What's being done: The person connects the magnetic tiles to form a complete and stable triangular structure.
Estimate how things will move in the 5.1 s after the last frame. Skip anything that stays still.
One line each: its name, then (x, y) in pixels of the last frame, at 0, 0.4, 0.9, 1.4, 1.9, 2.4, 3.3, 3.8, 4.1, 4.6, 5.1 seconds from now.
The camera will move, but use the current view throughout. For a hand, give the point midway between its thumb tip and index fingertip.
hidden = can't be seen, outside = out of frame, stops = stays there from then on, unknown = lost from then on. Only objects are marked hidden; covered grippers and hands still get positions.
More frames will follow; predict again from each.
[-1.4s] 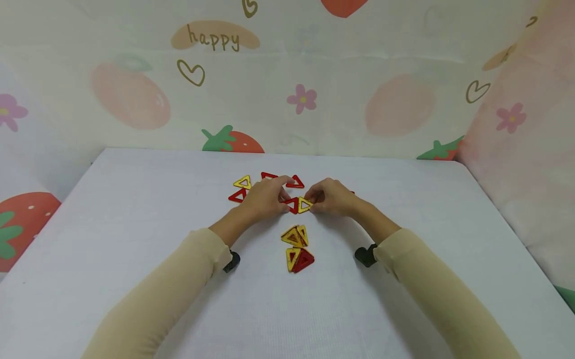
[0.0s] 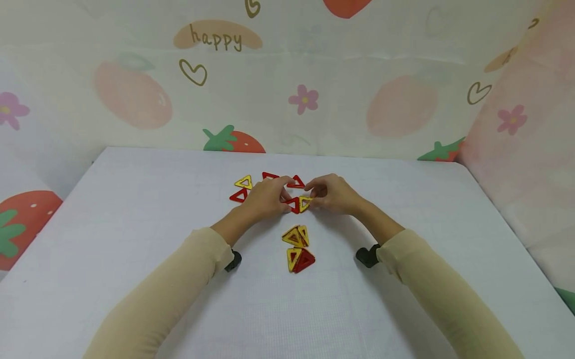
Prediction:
yellow triangular magnetic tile: hidden hidden hidden hidden hidden (252, 212) (261, 207) (269, 202) (273, 202) (277, 201) (283, 199)
left hand: (290, 195) (290, 196) (290, 196) (290, 196) (287, 193) (262, 194) (262, 199) (269, 195) (273, 193) (276, 191) (277, 189)

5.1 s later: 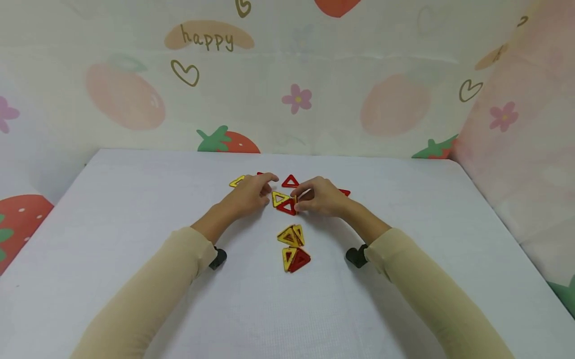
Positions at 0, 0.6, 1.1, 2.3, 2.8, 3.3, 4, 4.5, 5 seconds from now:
left hand: (272, 189) (273, 189) (277, 191) (279, 191) (280, 190) (279, 200) stops

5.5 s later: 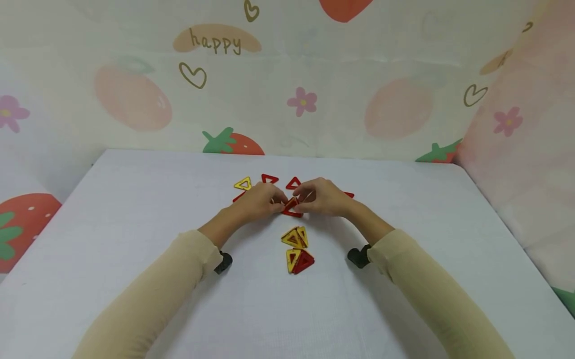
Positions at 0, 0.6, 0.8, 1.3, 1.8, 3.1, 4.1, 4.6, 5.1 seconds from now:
red triangular magnetic tile: (238, 198) (238, 198) (238, 198) (242, 199) (245, 199) (263, 204) (279, 206) stops
left hand: (283, 204) (284, 199) (283, 196) (267, 184) (246, 188) (262, 199) (277, 201) (279, 200) (280, 196)

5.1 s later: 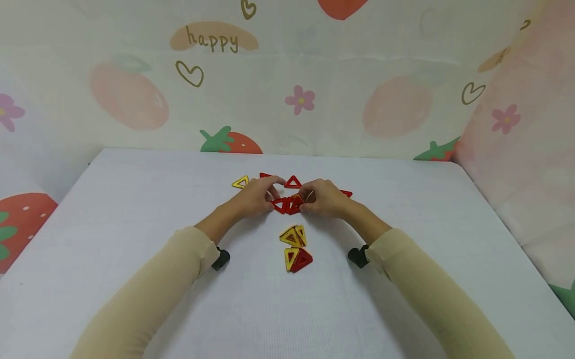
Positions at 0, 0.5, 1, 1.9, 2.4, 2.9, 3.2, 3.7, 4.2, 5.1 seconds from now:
yellow triangular magnetic tile: (296, 198) (296, 198) (295, 198) (292, 199) (290, 200) (288, 201) (288, 203) (287, 208) (286, 211) (286, 214)
red triangular magnetic tile: (280, 205) (281, 204) (283, 203) (292, 204) (294, 205) (294, 205) (294, 208) (293, 213) (293, 216) (294, 218)
left hand: (278, 194) (278, 192) (281, 189) (289, 190) (292, 191) (290, 196) (289, 199) (287, 204) (286, 208) (285, 210)

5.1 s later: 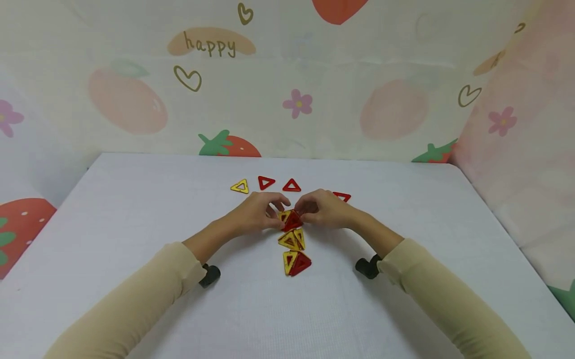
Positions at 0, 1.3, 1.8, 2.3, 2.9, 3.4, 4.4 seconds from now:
red triangular magnetic tile: (265, 182) (265, 182) (266, 182) (270, 184) (276, 189) (278, 191) (280, 193)
left hand: (284, 214) (259, 179) (262, 180) (266, 181) (269, 183) (270, 184) (273, 185)
right hand: (293, 213) (295, 187) (295, 186) (295, 185) (294, 185) (292, 186) (288, 190)

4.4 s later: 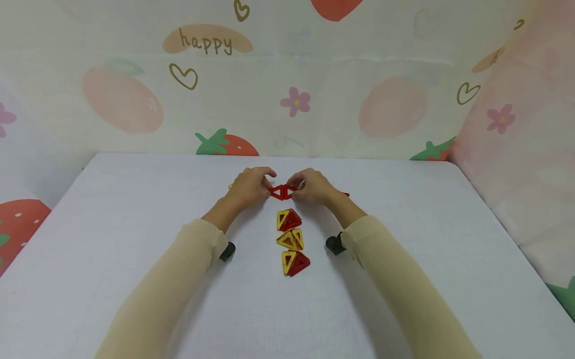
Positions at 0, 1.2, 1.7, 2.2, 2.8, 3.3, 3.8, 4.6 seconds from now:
yellow triangular magnetic tile: (231, 185) (231, 185) (231, 185) (231, 185) (231, 185) (231, 185) (231, 185) (243, 186)
left hand: (271, 184) (272, 191) (273, 191) (275, 193) (275, 194) (270, 191) (237, 178) (242, 184)

